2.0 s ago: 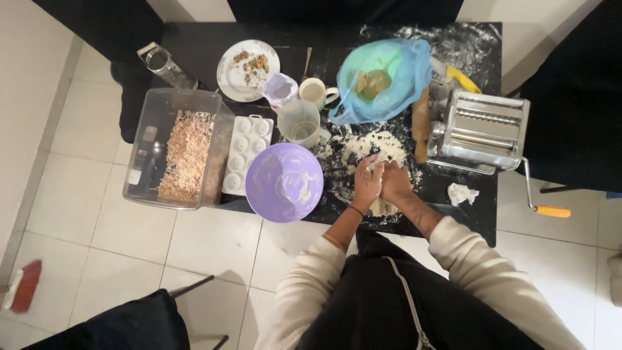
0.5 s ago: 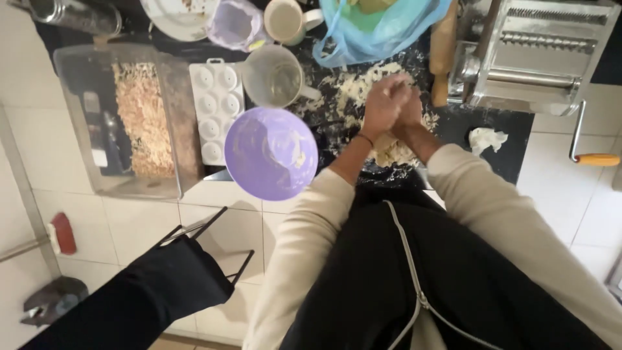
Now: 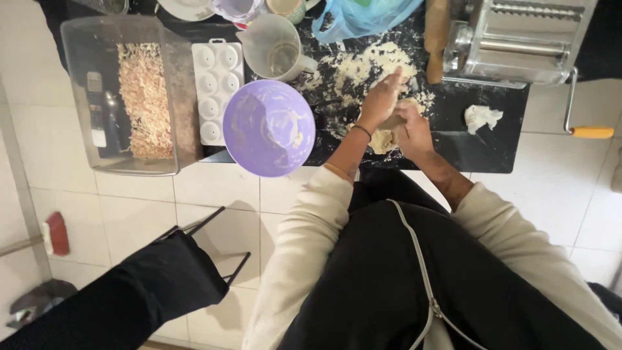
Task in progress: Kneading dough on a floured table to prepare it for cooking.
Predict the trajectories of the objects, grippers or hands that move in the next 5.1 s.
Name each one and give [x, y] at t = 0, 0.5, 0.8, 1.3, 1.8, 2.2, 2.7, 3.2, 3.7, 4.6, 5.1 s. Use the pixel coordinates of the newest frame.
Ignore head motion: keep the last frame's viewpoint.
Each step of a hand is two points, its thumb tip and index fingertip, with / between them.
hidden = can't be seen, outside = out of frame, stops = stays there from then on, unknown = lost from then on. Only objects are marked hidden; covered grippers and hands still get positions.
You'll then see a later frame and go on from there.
pale yellow lump of dough: [388, 128] [386, 127] [376, 108] [377, 88] [383, 108] [383, 102] [386, 105] [370, 105] [356, 86] [370, 58] [362, 51]
left hand: [400, 75]/[398, 73] [401, 97]/[395, 94] [397, 87]/[390, 85] [394, 79]/[391, 72] [392, 88]/[390, 69] [388, 81]/[386, 67] [393, 75]/[387, 80] [405, 72]/[406, 70] [395, 78]/[392, 72] [408, 31]/[401, 22] [419, 33]/[404, 34]
right hand: [401, 124]/[398, 105] [408, 91]/[421, 76] [391, 69]/[393, 60] [381, 69]/[376, 63] [382, 75]/[380, 66] [398, 66]/[399, 61] [388, 103]/[398, 78] [389, 103]/[403, 77] [386, 97]/[396, 64] [393, 56]/[403, 44] [394, 64]/[401, 49]

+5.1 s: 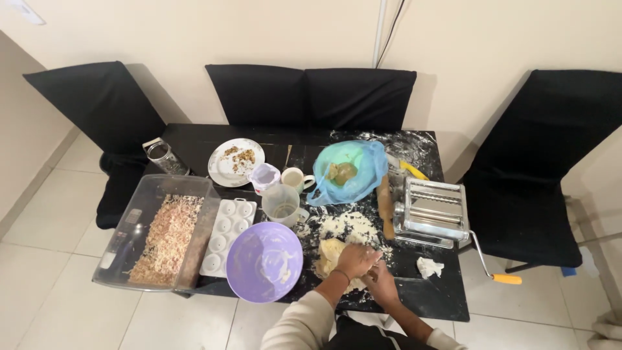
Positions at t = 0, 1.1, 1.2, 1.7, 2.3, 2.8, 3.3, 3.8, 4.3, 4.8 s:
left hand: [379, 253]/[370, 254] [369, 276]/[364, 274] [369, 275]/[364, 273] [371, 275]/[365, 271] [370, 272]/[366, 268] [371, 271]/[367, 267] stops
right hand: [366, 274]/[369, 264] [379, 267]/[379, 261] [379, 268]/[378, 262] [383, 271]/[383, 265] stops

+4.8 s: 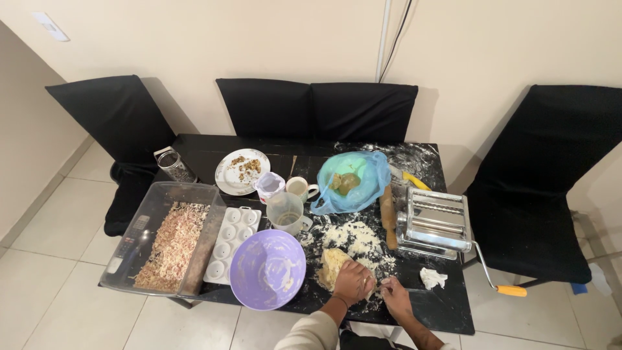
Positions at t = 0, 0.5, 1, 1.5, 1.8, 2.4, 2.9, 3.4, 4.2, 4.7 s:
pale yellow lump of dough: [341, 272] [342, 272] [342, 271] [341, 274] [342, 275] [344, 273] [344, 272] [346, 286] [348, 318] [347, 309]
left hand: [373, 280]/[368, 276] [373, 280]/[369, 275] [373, 279]/[369, 275] [375, 275]/[372, 275] [375, 279]/[371, 273] [375, 266]/[367, 264] [373, 274]/[370, 271] [380, 291]/[376, 284] [390, 324]/[379, 288] [336, 304]/[333, 298]
right hand: [383, 288]/[383, 282] [383, 286]/[383, 280] [384, 286]/[383, 280] [382, 283]/[383, 277] [382, 281]/[382, 276] [380, 280]/[381, 275] [382, 277]/[381, 272] [381, 285]/[382, 280] [394, 323]/[395, 320] [372, 327]/[378, 313]

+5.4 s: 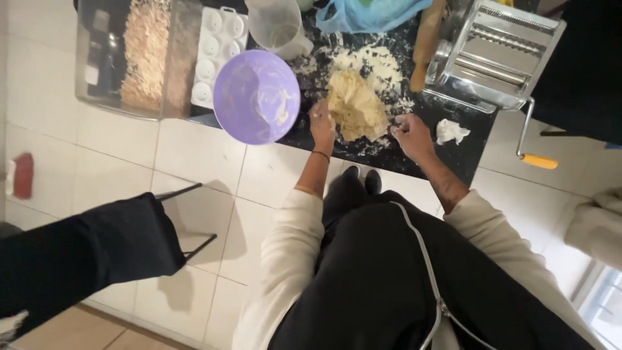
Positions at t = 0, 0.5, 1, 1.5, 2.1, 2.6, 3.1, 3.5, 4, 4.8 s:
pale yellow lump of dough: [357, 105] [365, 127] [362, 130] [365, 137] [365, 134] [374, 134] [376, 132] [368, 139] [374, 134] [364, 139]
left hand: [328, 115]/[326, 105] [329, 127]/[331, 121] [357, 126]/[333, 106] [364, 136]/[356, 120] [351, 137]/[342, 115] [363, 117]/[357, 101] [355, 101]/[342, 89] [358, 94]/[358, 83] [375, 108]/[376, 101] [379, 136]/[375, 124]
right hand: [393, 128]/[399, 118] [374, 113]/[376, 98] [352, 108]/[354, 99] [345, 99]/[350, 92] [355, 132]/[355, 128] [359, 142]/[359, 128] [356, 134]/[351, 118] [362, 125]/[358, 110] [410, 107]/[412, 99] [393, 117]/[395, 109]

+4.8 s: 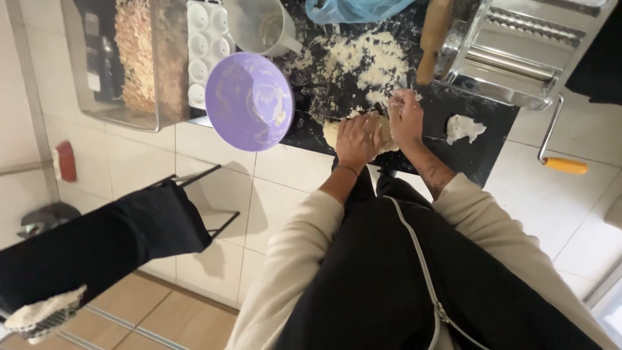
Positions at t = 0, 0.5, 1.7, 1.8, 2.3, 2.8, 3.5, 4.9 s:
pale yellow lump of dough: [362, 133] [361, 128] [377, 123] [377, 121] [367, 128] [365, 138] [378, 139] [374, 133]
left hand: [378, 129]/[374, 116] [382, 126]/[383, 98] [337, 99]/[339, 92] [338, 108]/[339, 105] [352, 90]/[349, 90] [349, 113]/[353, 104] [372, 115]/[376, 109] [356, 112]/[339, 98]
right hand: [394, 104]/[395, 96] [395, 114]/[398, 106] [395, 135]/[414, 111] [393, 134]/[409, 110] [381, 145]/[399, 132] [364, 131]/[361, 109] [376, 101]/[379, 100] [360, 139]/[347, 117]

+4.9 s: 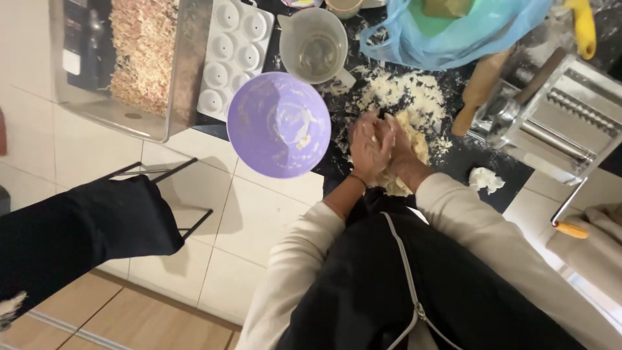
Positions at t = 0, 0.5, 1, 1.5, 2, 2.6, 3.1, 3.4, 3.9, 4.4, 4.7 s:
pale yellow lump of dough: [398, 154] [395, 150] [388, 172] [387, 161] [390, 154] [395, 150] [388, 123] [387, 128] [385, 131] [372, 154] [368, 154]
left hand: [392, 131]/[377, 113] [397, 101]/[388, 119] [386, 172]/[389, 165] [392, 155]/[386, 140] [393, 134]/[387, 117] [405, 118]/[395, 92] [411, 77]/[406, 55] [419, 112]/[411, 106] [429, 100]/[410, 85] [412, 149]/[404, 136] [406, 153]/[405, 129]
right hand: [377, 155]/[367, 130] [434, 136]/[431, 126] [391, 125]/[388, 123] [376, 156]/[376, 138] [381, 143]/[382, 122] [392, 108]/[393, 111] [398, 110]/[401, 95] [419, 108]/[422, 97] [406, 117]/[415, 106] [410, 141]/[408, 127] [404, 152]/[403, 138]

